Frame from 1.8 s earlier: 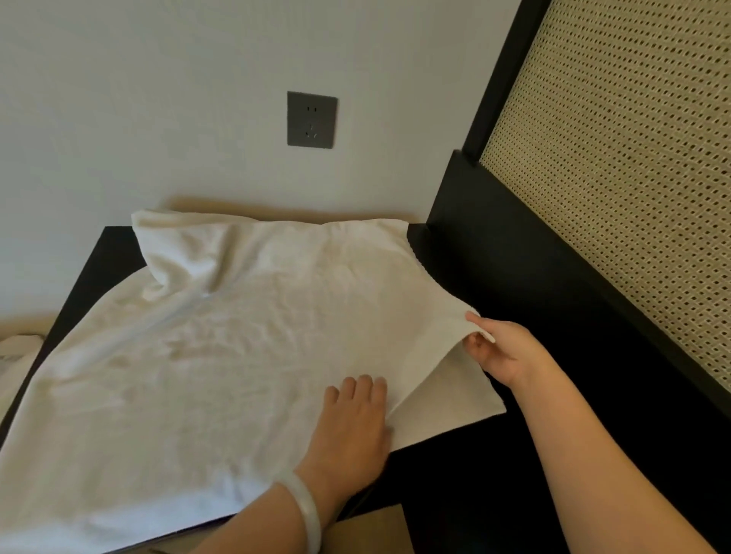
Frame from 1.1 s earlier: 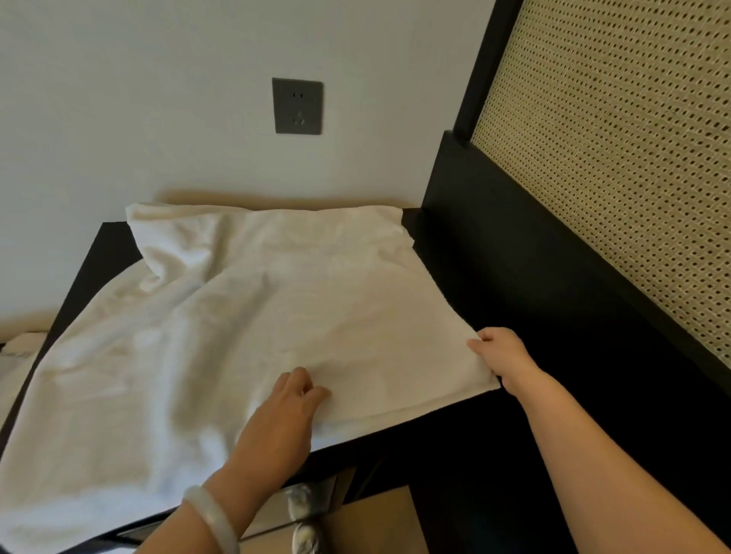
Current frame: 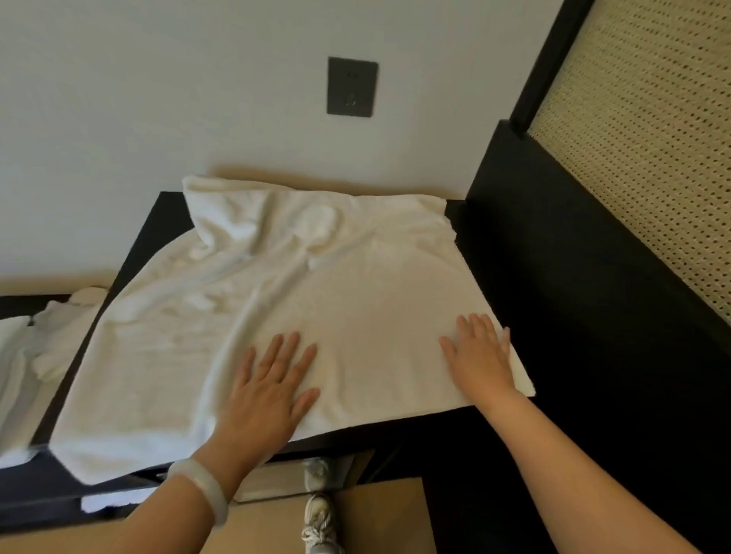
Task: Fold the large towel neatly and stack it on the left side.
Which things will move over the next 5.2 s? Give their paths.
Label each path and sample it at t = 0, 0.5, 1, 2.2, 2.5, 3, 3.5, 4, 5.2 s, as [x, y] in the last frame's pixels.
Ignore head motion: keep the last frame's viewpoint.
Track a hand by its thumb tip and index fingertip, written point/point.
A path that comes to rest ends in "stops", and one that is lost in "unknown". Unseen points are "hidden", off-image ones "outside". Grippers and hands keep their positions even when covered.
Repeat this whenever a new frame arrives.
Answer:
large white towel: [303, 320] [327, 316] [316, 310] [295, 315] [300, 304] [315, 314] [318, 316] [309, 297] [290, 284]
left hand: [312, 385]/[308, 349] [156, 351]/[123, 338] [102, 341]/[96, 356] [43, 411]/[18, 422] [17, 413]/[10, 429] [197, 344]/[189, 308] [146, 307]/[125, 302] [112, 280]/[112, 301] [191, 271]/[182, 264]
right hand: [448, 333]/[463, 309] [317, 351]/[323, 313] [284, 355]/[286, 322] [280, 354]/[283, 319] [278, 356]/[281, 320] [369, 313]/[377, 284] [321, 312]/[332, 307] [300, 299]/[324, 281] [294, 271]/[312, 258]

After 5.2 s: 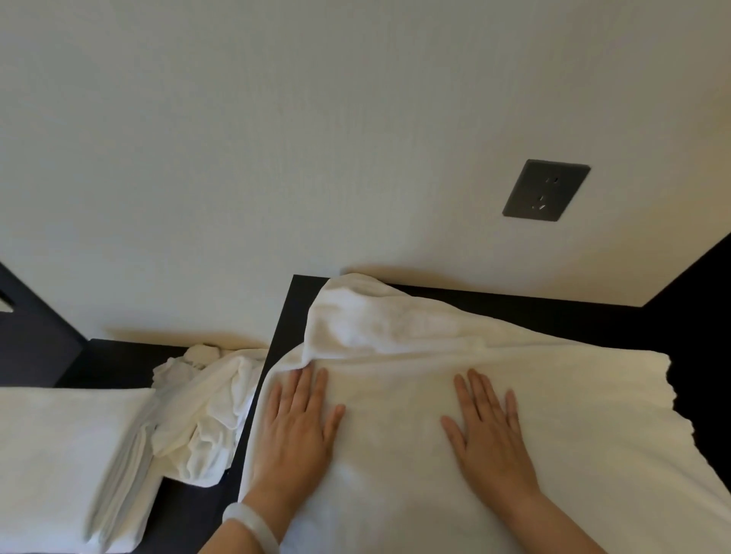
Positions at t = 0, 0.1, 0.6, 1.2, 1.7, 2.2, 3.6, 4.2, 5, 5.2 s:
large white towel: [445, 428] [445, 435] [437, 474] [423, 408] [426, 422] [423, 417] [394, 370] [416, 368] [445, 426] [434, 452]
left hand: [335, 401]/[317, 377] [335, 409]/[316, 379] [333, 501]/[314, 445] [327, 310]/[315, 325] [290, 346]/[309, 346] [309, 345]/[310, 338] [290, 264]/[290, 263] [343, 324]/[336, 299] [376, 394]/[366, 370] [357, 418]/[351, 379]
right hand: [450, 411]/[461, 383] [449, 414]/[463, 385] [469, 500]/[479, 457] [433, 331]/[435, 324] [422, 383]/[409, 360] [421, 367]/[415, 344] [450, 272]/[447, 270] [382, 338]/[382, 312] [515, 392]/[527, 366] [514, 421]/[527, 382]

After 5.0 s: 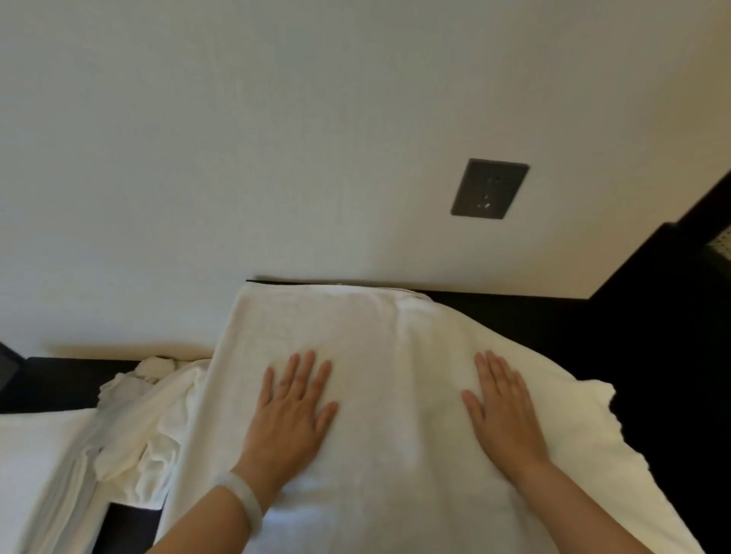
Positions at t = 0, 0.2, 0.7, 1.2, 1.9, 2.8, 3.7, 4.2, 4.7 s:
large white towel: [400, 428] [388, 456] [389, 459] [408, 479] [416, 448] [439, 390] [428, 384] [436, 389] [438, 390]
left hand: [329, 401]/[321, 375] [308, 427]/[304, 386] [401, 415]/[398, 375] [425, 463]/[458, 441] [442, 374]/[441, 365] [448, 325]/[446, 311] [428, 315]/[420, 319] [442, 319]/[432, 322] [437, 316]/[431, 319]
right hand: [468, 389]/[480, 362] [465, 419]/[478, 379] [508, 420]/[516, 390] [540, 452]/[542, 455] [547, 395]/[563, 363] [547, 354]/[557, 339] [524, 334]/[537, 323] [554, 327]/[557, 324] [555, 325]/[561, 322]

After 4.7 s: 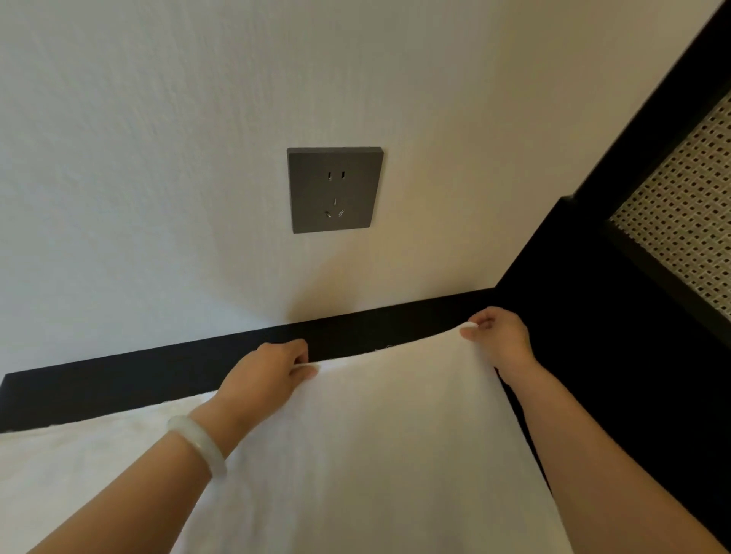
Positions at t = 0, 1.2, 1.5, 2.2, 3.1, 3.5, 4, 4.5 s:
large white towel: [331, 463] [313, 465] [307, 465] [273, 511] [252, 532] [254, 529] [257, 553] outside
left hand: [315, 363]/[308, 369] [293, 375]/[256, 385] [269, 366]/[255, 377] [292, 465]/[287, 413] outside outside [232, 482]/[225, 444] [228, 490]/[212, 425]
right hand: [462, 331]/[468, 326] [473, 320]/[478, 316] [467, 319]/[470, 310] [394, 380]/[400, 340] [233, 459]/[250, 389] [234, 456]/[248, 390] [240, 469]/[251, 397] [446, 344]/[455, 315]

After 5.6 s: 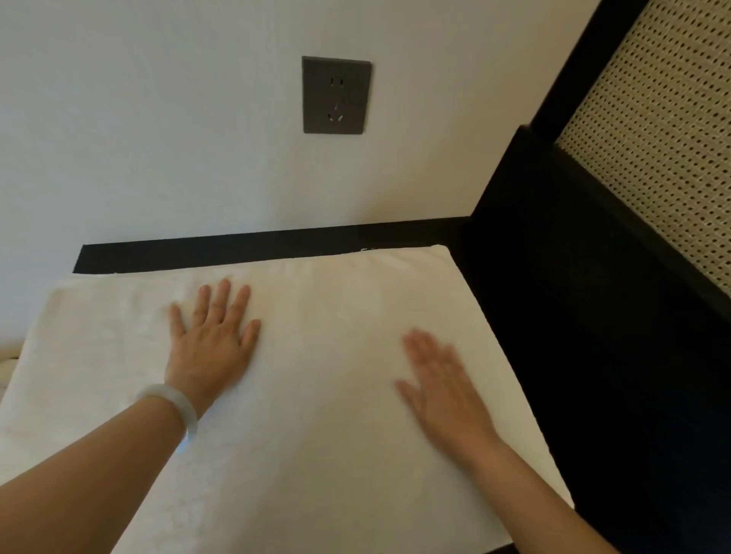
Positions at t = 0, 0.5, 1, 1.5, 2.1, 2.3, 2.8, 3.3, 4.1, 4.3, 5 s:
large white towel: [286, 406] [286, 379] [313, 342] [315, 362] [306, 383] [305, 392] [309, 396] [295, 385] [311, 404] [325, 405] [312, 389]
left hand: [253, 321]/[242, 284] [203, 356]/[194, 316] [252, 284]/[236, 258] [151, 335]/[130, 311] [145, 403]/[121, 386] [199, 441]/[189, 399] [241, 432]/[233, 394] [336, 404]/[328, 363] [311, 413]/[304, 371] [212, 477]/[190, 426] [223, 349]/[198, 317]
right hand: [401, 376]/[413, 334] [393, 338]/[410, 300] [406, 279]/[418, 253] [378, 293]/[400, 269] [290, 369]/[314, 335] [250, 417]/[257, 374] [260, 426]/[263, 383] [424, 381]/[428, 352] [388, 400]/[394, 368] [442, 403]/[450, 355] [361, 326]/[377, 291]

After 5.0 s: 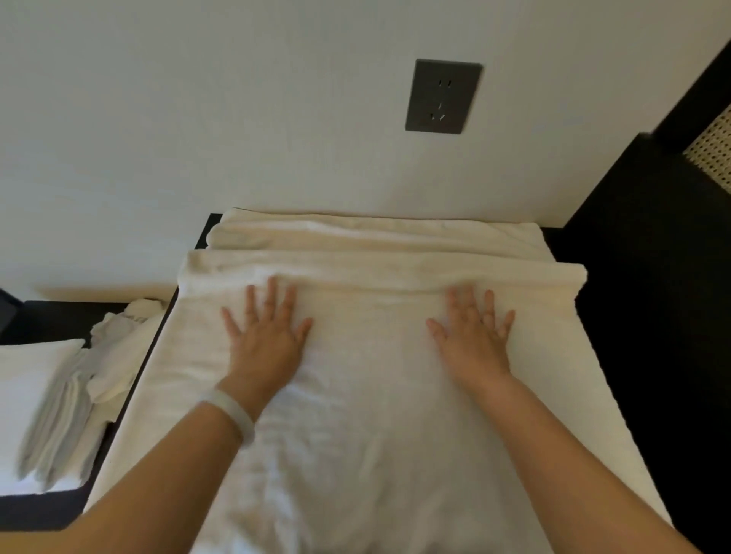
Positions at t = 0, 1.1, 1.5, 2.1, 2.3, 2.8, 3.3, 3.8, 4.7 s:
large white towel: [377, 366] [377, 384] [378, 366] [373, 347] [362, 346] [374, 350] [383, 355] [389, 353] [380, 331]
left hand: [307, 313]/[291, 283] [252, 410]/[240, 370] [259, 374]/[250, 329] [305, 381]/[302, 333] [296, 376]/[293, 330] [291, 382]/[289, 330] [174, 407]/[134, 367] [154, 435]/[123, 420] [143, 348]/[132, 358]
right hand: [431, 317]/[451, 286] [365, 410]/[373, 373] [443, 358]/[456, 322] [435, 378]/[447, 337] [513, 393]/[537, 358] [350, 378]/[370, 333] [333, 393]/[348, 341] [337, 390]/[349, 345] [406, 394]/[398, 394]

